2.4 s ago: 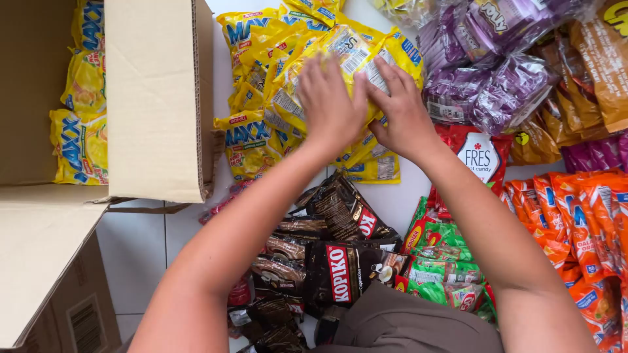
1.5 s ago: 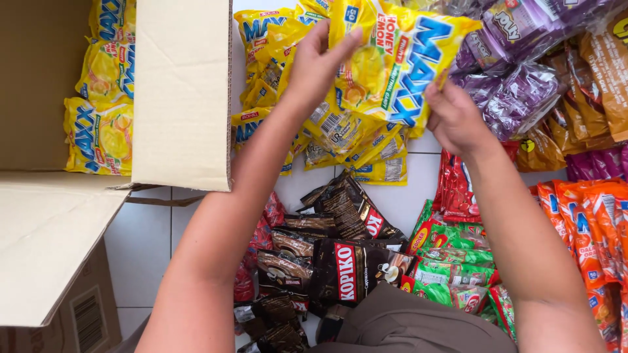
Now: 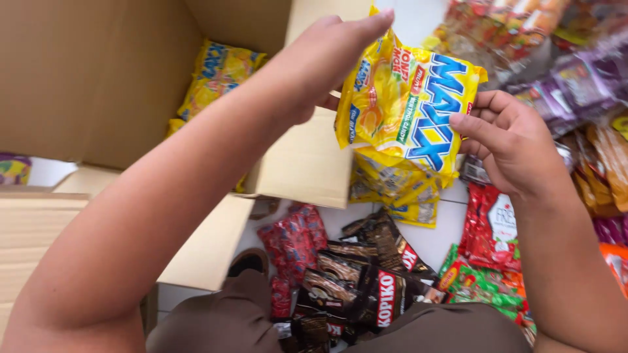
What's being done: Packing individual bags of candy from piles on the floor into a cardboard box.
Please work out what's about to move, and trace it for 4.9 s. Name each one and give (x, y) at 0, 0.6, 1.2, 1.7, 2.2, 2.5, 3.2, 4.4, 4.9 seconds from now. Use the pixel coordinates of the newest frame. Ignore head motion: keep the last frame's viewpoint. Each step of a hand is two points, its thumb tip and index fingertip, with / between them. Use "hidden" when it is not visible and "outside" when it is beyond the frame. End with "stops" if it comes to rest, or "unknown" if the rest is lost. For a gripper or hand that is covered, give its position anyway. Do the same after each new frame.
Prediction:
yellow Maxx candy bag: (407, 103) (228, 43) (243, 91) (225, 85) stops
yellow Maxx candy bag: (403, 152) (403, 152) (403, 152) (403, 152) (403, 152) (393, 131) (421, 140) (472, 166) outside
left hand: (386, 12)/(375, 41) (235, 1)/(236, 9) (250, 77)/(234, 78) (251, 44)/(237, 45) (468, 43)/(458, 42) (445, 128)/(402, 109) (369, 120)/(369, 129) (511, 81)/(487, 78) unknown
right hand: (462, 116)/(459, 99) (262, 52)/(265, 49) (264, 100)/(273, 99) (255, 45)/(257, 54) (458, 53)/(440, 56) (441, 139)/(429, 142) (437, 160)/(444, 143) (495, 137)/(494, 130) outside

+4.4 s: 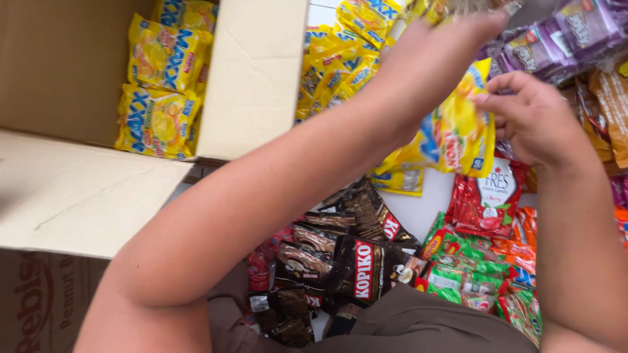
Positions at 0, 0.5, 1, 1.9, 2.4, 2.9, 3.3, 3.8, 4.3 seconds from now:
yellow Maxx candy bag: (446, 127) outside outside (222, 12) (199, 8) stops
yellow Maxx candy bag: hidden hidden hidden hidden hidden hidden (396, 134) (372, 150) (367, 194)
right hand: (486, 101)/(487, 93) outside outside (259, 44)/(266, 33) outside (434, 25)/(441, 42) (414, 116)/(424, 103) (405, 172)/(402, 160) (393, 184)/(397, 189)

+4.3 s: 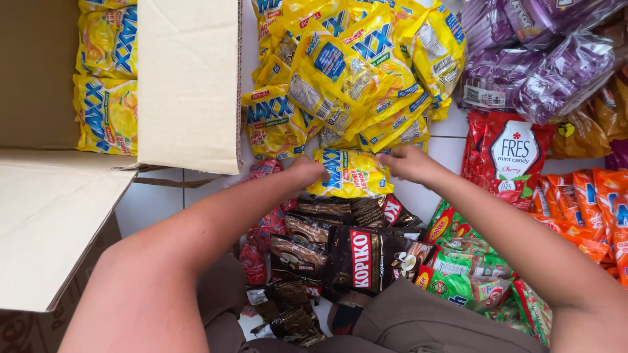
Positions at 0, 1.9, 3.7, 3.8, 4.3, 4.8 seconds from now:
yellow Maxx candy bag: (350, 174) outside outside stops
yellow Maxx candy bag: (331, 80) (331, 80) (331, 80) (331, 80) (367, 90) (384, 111)
right hand: (378, 160)/(384, 165) outside unknown

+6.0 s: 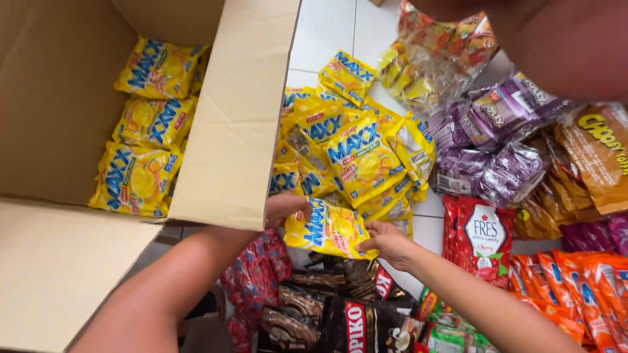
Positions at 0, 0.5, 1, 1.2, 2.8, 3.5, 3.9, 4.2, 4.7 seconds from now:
yellow Maxx candy bag: (329, 228) (348, 203) (349, 194) (348, 203) (219, 17) (205, 91) (204, 92) (192, 96) (158, 97)
left hand: (310, 214)/(311, 212) (323, 203)/(320, 182) (326, 190)/(320, 175) (326, 180)/(326, 175) outside (176, 94)/(169, 67) (206, 107)/(179, 79) (202, 102)/(183, 78) (313, 19)/(309, 33)
right hand: (359, 245)/(356, 228) (378, 220)/(377, 206) (374, 201)/(374, 196) (376, 201)/(376, 194) (274, 3)/(275, 1) (231, 91)/(228, 92) (229, 100)/(235, 95) (226, 80)/(235, 84) (294, 41)/(291, 35)

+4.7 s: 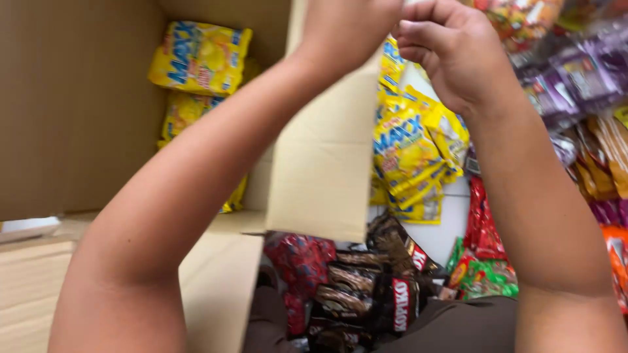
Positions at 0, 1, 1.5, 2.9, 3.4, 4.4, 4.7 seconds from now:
yellow Maxx candy bag: (404, 149) (415, 156) (411, 175) (245, 48) (234, 119) (215, 132) (215, 132)
left hand: (433, 2)/(416, 15) (401, 147)/(374, 126) (396, 160)/(374, 160) unknown
right hand: (406, 27)/(403, 19) (411, 195)/(406, 192) (423, 190)/(422, 192) (278, 41)/(279, 31) (254, 119)/(254, 118) (266, 48)/(265, 49) (438, 55)/(427, 57)

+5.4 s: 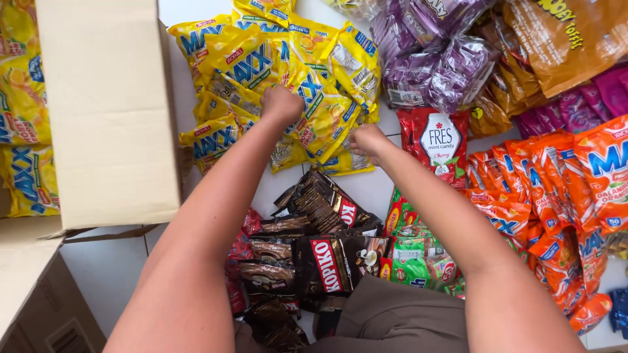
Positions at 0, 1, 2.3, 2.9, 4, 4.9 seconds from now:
yellow Maxx candy bag: (319, 113) (320, 115) outside (96, 157) outside outside
yellow Maxx candy bag: hidden hidden hidden hidden (157, 157) (309, 136)
left hand: (295, 98)/(285, 97) (301, 100)/(284, 86) outside (74, 134)/(83, 128) outside/(105, 37) (283, 106)/(272, 131)
right hand: (350, 136)/(349, 135) (340, 132)/(342, 129) outside (76, 154)/(87, 150) outside (326, 154)/(336, 137)

